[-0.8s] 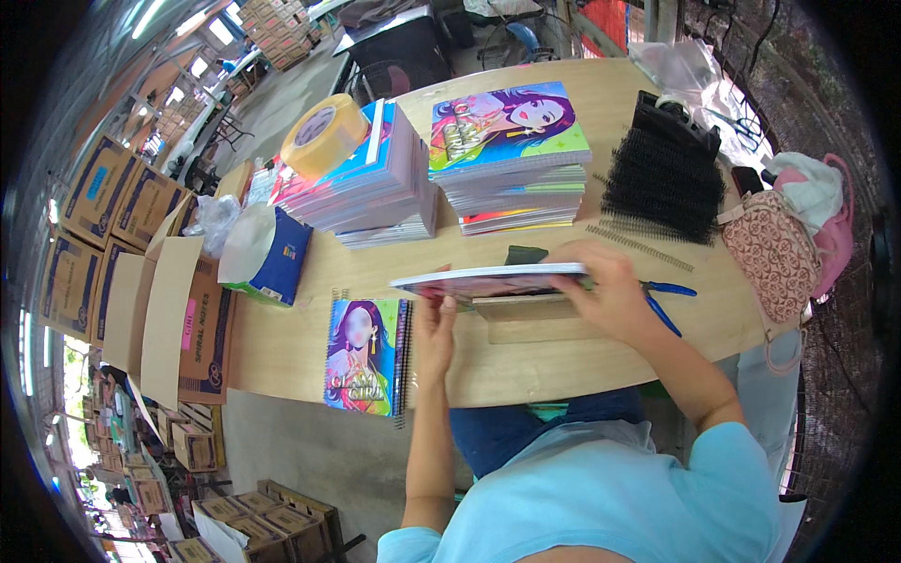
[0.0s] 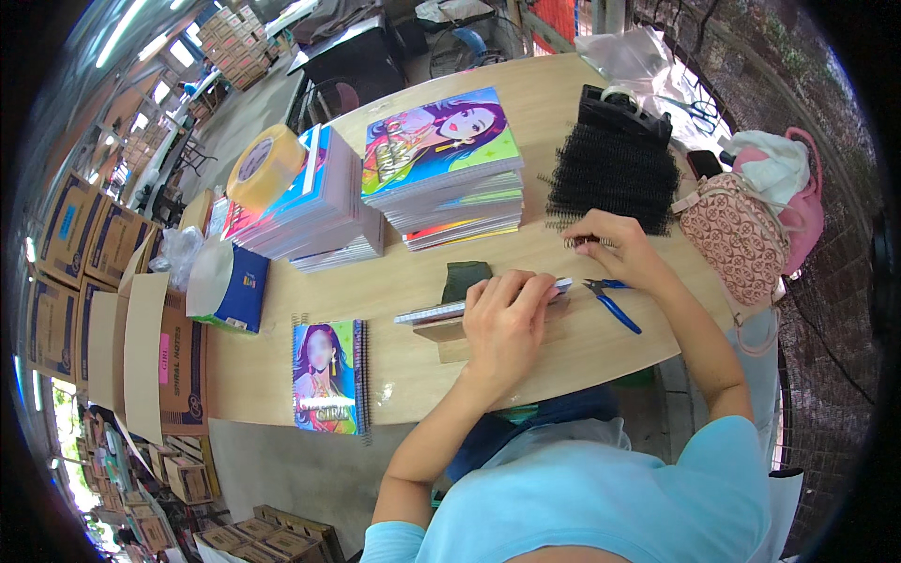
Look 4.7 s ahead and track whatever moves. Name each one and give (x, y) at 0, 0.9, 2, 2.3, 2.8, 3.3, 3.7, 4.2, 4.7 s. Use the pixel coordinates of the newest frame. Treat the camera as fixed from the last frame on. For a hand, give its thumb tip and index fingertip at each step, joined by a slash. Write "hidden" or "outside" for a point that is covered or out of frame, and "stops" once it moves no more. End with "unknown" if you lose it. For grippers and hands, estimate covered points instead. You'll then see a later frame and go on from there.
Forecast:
notebook with colorful cover: (479, 305) (469, 308) (484, 313) (494, 314) (488, 315) (493, 317) (493, 317) (503, 316) (500, 315)
black spiral binding coil: (597, 242) (605, 280) (614, 331) (604, 343) (632, 320) (614, 320) (612, 322) (594, 309) (592, 312)
dark green rubber pad: (466, 279) (466, 279) (471, 277) (577, 257) (557, 276) (569, 301) (542, 299) (558, 263) (540, 263)
left hand: (550, 295)/(549, 280) (539, 294)/(536, 288) (575, 330)/(575, 315) (549, 315)/(543, 301) (533, 321)/(514, 289) (530, 320)/(508, 289) (519, 318)/(489, 295) (491, 319)/(440, 306) (504, 310)/(456, 308)
right hand: (580, 251)/(570, 236) (580, 291)/(565, 282) (488, 294)/(464, 273) (588, 237)/(559, 254) (571, 271)/(559, 281) (571, 300)/(551, 297) (545, 294)/(537, 287) (552, 262)/(544, 274) (538, 275)/(537, 260)

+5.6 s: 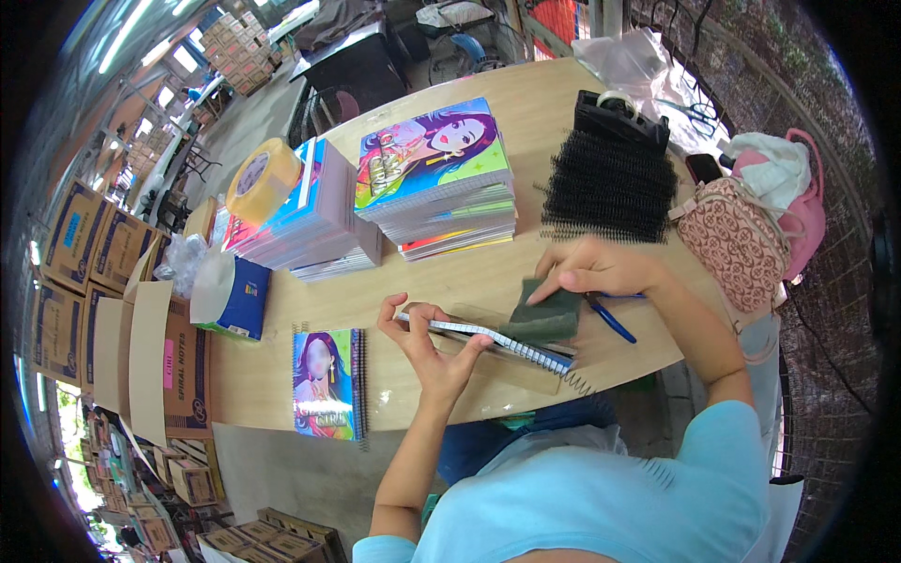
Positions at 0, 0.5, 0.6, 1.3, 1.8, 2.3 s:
notebook with colorful cover: (490, 341) (487, 315) (488, 313) (497, 317) stops
black spiral binding coil: (570, 376) (580, 310) (578, 307) (568, 304) (555, 306) (564, 309)
dark green rubber pad: (545, 312) (604, 260) (543, 260) (566, 266) (617, 238) (554, 280)
left hand: (494, 333)/(440, 323) (498, 309)/(444, 304) (497, 309)/(444, 305) (492, 313)/(454, 310) (494, 312)/(449, 314) (502, 310)/(460, 307)
right hand: (559, 281)/(537, 296) (627, 233)/(546, 263) (561, 270)/(530, 265) (579, 243)/(545, 271) (636, 208)/(591, 243) (556, 275)/(541, 283)

